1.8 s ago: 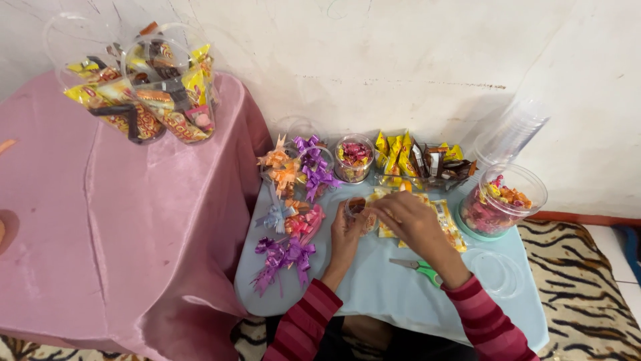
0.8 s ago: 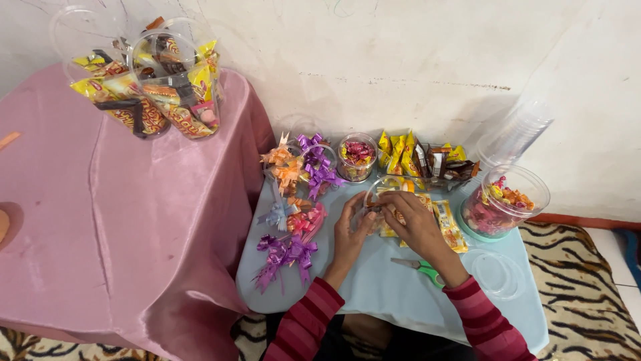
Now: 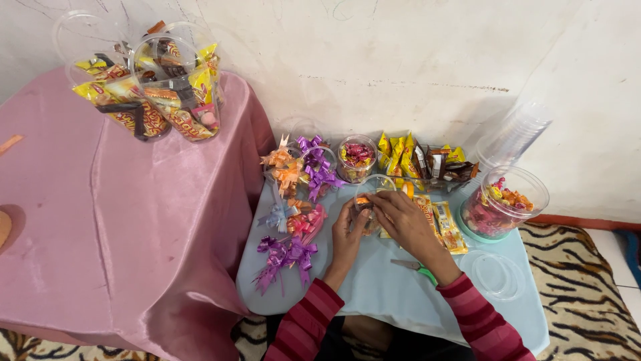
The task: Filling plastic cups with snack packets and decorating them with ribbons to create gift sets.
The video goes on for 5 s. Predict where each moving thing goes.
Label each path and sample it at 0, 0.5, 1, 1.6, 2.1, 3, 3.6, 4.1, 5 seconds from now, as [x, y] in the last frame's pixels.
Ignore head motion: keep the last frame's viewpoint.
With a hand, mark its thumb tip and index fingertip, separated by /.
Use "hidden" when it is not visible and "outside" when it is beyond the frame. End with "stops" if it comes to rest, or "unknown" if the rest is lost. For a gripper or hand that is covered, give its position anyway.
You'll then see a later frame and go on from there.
right hand: [375, 209]/[369, 199] [368, 213]/[366, 201] [364, 212]/[367, 205] [364, 221]/[373, 212] [370, 226]/[368, 209] [377, 227]/[372, 201] [382, 222]/[386, 214] [375, 209]/[378, 205] [375, 214]/[373, 207]

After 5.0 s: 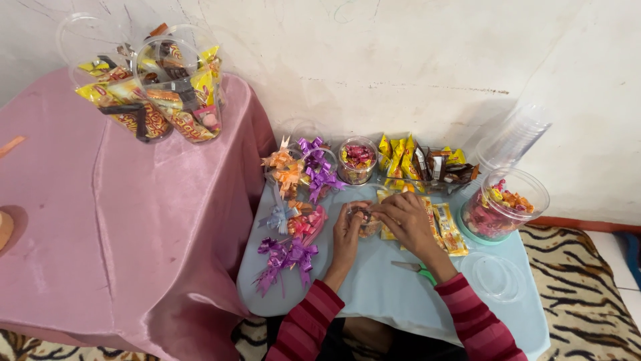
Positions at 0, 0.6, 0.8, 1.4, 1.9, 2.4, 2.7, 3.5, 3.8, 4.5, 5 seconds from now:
left hand: [361, 211]/[367, 205] [364, 211]/[366, 213] [366, 210]/[364, 214] [364, 208]/[363, 202] [363, 211]/[362, 201] [368, 197]/[364, 186] [368, 201]/[366, 188] [370, 205]/[364, 190] [371, 203]/[370, 193] [369, 202]/[371, 199] [365, 200]/[373, 194]
right hand: [375, 214]/[372, 208] [377, 214]/[378, 203] [373, 214]/[376, 208] [373, 213]/[377, 205] [372, 208]/[375, 204] [373, 201]/[377, 198] [368, 198]/[369, 199] [382, 204]/[371, 198] stops

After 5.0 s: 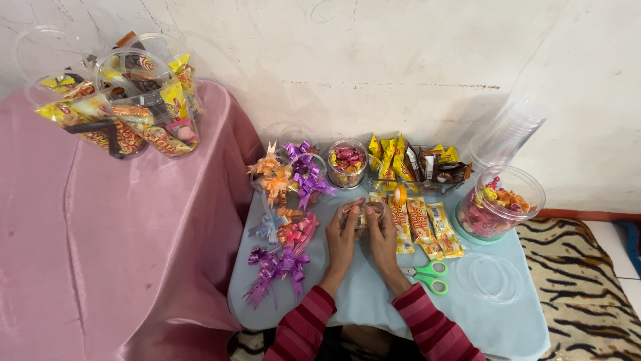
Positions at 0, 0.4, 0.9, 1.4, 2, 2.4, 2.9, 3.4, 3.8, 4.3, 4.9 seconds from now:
right hand: [369, 210]/[366, 205] [369, 210]/[364, 208] [367, 206]/[363, 206] [366, 206]/[361, 210] [423, 195]/[395, 191] [401, 176]/[399, 173] [387, 179]/[391, 178] [385, 180]/[386, 182] [387, 176]/[388, 178] [380, 184]/[381, 178] [365, 209]/[367, 197]

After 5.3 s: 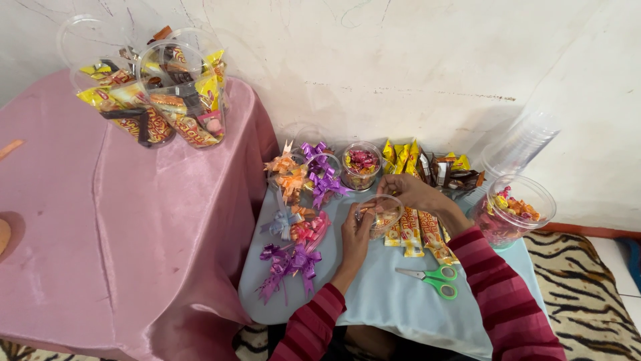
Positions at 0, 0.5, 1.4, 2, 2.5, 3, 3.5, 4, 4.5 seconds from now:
left hand: [372, 213]/[374, 210] [372, 212]/[375, 208] [378, 209]/[375, 206] [383, 218]/[371, 199] [381, 219]/[372, 195] [383, 218]/[373, 198] [378, 213]/[374, 207] [370, 210]/[373, 200] [370, 209]/[377, 201]
right hand: [377, 211]/[378, 198] [376, 219]/[375, 200] [373, 210]/[375, 200] [377, 203]/[379, 203] [378, 205]/[379, 208] [387, 184]/[382, 191] [390, 195]/[384, 195] [379, 224]/[377, 208] [380, 211]/[372, 208]

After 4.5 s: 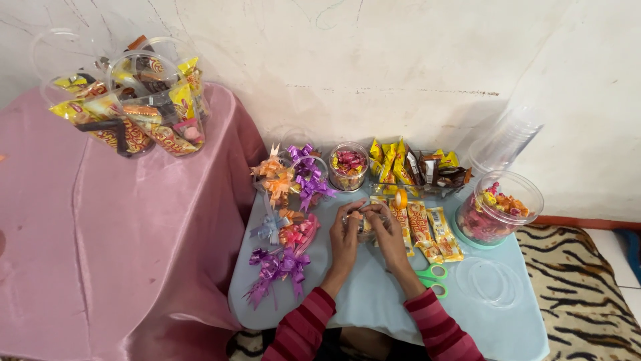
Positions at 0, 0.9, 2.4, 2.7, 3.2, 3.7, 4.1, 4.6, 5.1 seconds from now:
clear plastic ring handle: [366, 213] [365, 207] [366, 194] [363, 194] [363, 201] [368, 201] [367, 201] [371, 201] [361, 203]
light blue ribbon bow: [268, 228] [268, 228] [268, 228] [268, 228] [268, 228] [268, 228] [268, 228] [274, 206] [413, 197]
left hand: [357, 212]/[363, 204] [343, 211]/[359, 200] [353, 215]/[357, 204] [350, 213]/[351, 204] [366, 214]/[348, 193] [366, 216]/[346, 190] [368, 215]/[350, 196] [362, 218]/[341, 197] [345, 218]/[335, 202]
right hand: [368, 213]/[361, 210] [379, 209]/[356, 206] [378, 214]/[375, 194] [364, 220]/[368, 195] [374, 217]/[384, 191] [293, 238]/[286, 231] [274, 227]/[267, 223] [286, 212]/[278, 207] [423, 211]/[425, 206]

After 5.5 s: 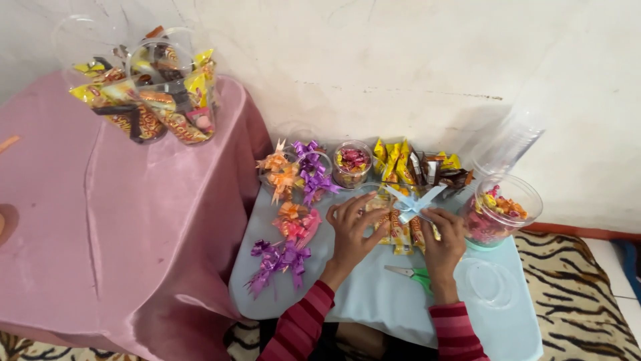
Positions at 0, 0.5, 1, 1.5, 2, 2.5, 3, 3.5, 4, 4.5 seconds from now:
light blue ribbon bow: [413, 206] [415, 206] [426, 207] [419, 215] [417, 220] [415, 221] [415, 220] [413, 221] [413, 218] [414, 209]
left hand: [391, 221]/[389, 210] [409, 207]/[404, 204] [407, 209]/[407, 206] [413, 209]/[413, 204] [418, 212]/[420, 207] [417, 214]/[411, 212] [424, 214]/[417, 209] [424, 214]/[415, 213] [420, 206]/[413, 206] [408, 197]/[404, 196]
right hand: [422, 216]/[425, 212] [425, 218]/[426, 217] [438, 215]/[439, 217] [436, 221]/[435, 223] [434, 224]/[432, 225] [433, 225]/[431, 226] [431, 225]/[427, 226] [430, 226]/[426, 227] [430, 225]/[425, 228] [434, 221]/[436, 220]

